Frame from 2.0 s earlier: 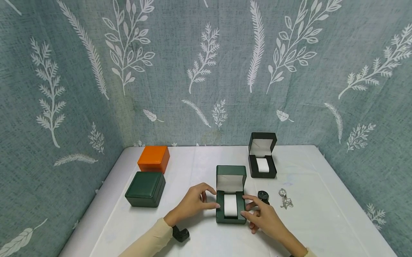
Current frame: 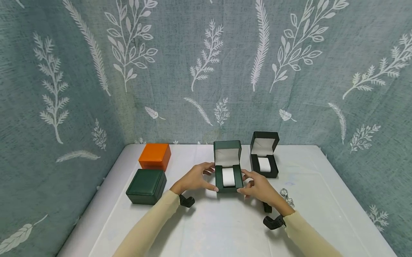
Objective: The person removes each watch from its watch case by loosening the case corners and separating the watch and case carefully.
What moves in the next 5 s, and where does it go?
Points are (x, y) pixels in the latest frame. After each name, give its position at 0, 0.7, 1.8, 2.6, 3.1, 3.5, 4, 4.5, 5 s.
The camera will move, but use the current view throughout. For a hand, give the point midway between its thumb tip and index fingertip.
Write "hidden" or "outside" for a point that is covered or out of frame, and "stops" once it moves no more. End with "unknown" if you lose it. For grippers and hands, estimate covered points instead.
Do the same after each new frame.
green watch box: (228, 168) (228, 158) (229, 154) stops
left hand: (212, 174) (213, 164) (214, 161) (213, 163) (207, 175) (201, 184) (200, 189) (194, 185) (159, 170)
right hand: (233, 179) (232, 168) (232, 164) (233, 166) (232, 174) (230, 181) (228, 188) (226, 188) (209, 191)

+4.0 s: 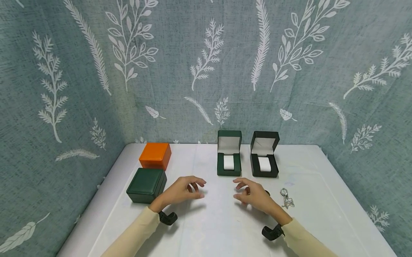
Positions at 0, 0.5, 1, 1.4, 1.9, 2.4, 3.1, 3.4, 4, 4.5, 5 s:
green watch box: (147, 186) (147, 186) (147, 186) (147, 186) (147, 186) (147, 186) (147, 187) (147, 188) (150, 187) (162, 186) (181, 185)
left hand: (200, 189) (194, 185) (159, 169) (133, 170) (127, 174) (129, 176) (130, 181) (130, 184) (131, 183) (144, 182) (162, 180)
right hand: (228, 188) (226, 188) (209, 191) (193, 195) (179, 201) (163, 202) (155, 199) (156, 197) (157, 195) (170, 196) (189, 194)

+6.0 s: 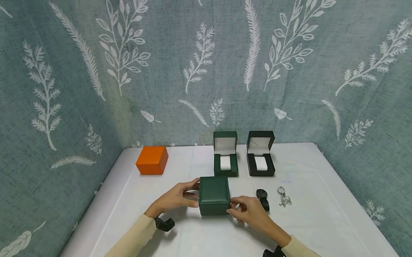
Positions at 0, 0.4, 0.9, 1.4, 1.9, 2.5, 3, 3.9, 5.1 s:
green watch box: (214, 196) (220, 199) (221, 201) (220, 202) (220, 202) (220, 202) (220, 202) (220, 201) (220, 195)
left hand: (195, 189) (201, 191) (202, 194) (201, 197) (202, 198) (204, 200) stops
right hand: (222, 205) (228, 209) (228, 212) (229, 214) (231, 198) (225, 199) (223, 198) (224, 192) (230, 180)

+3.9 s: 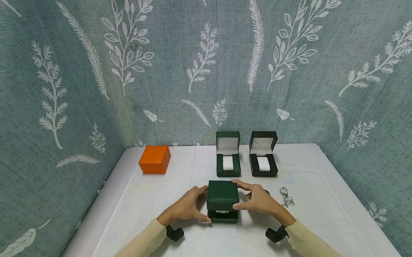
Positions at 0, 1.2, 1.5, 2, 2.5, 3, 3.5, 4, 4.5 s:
right hand: (227, 191) (233, 180) (230, 173) (232, 173) (230, 193) (227, 202) stops

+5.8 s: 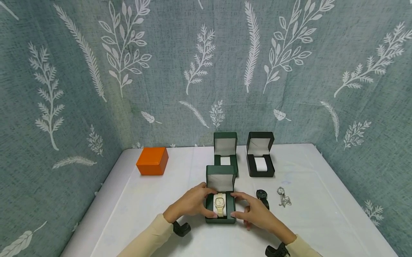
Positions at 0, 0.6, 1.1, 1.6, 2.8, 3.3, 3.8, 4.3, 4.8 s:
gold wristwatch: (220, 203) (220, 204) (220, 203) (219, 199) (224, 199) (224, 198) (225, 198) stops
right hand: (226, 203) (226, 204) (226, 204) (225, 203) (216, 199) stops

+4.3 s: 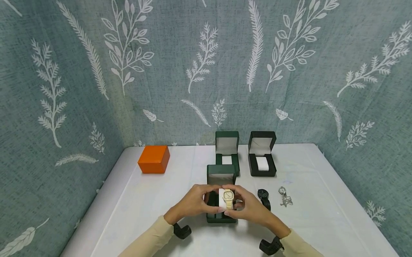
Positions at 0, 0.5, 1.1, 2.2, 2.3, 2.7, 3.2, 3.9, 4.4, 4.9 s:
gold wristwatch: (229, 197) (229, 196) (230, 197) (231, 195) (231, 195) (232, 197) (241, 197) (247, 197) stops
right hand: (218, 198) (219, 198) (219, 197) (221, 197) (221, 196) (222, 197) (231, 196) (238, 196) stops

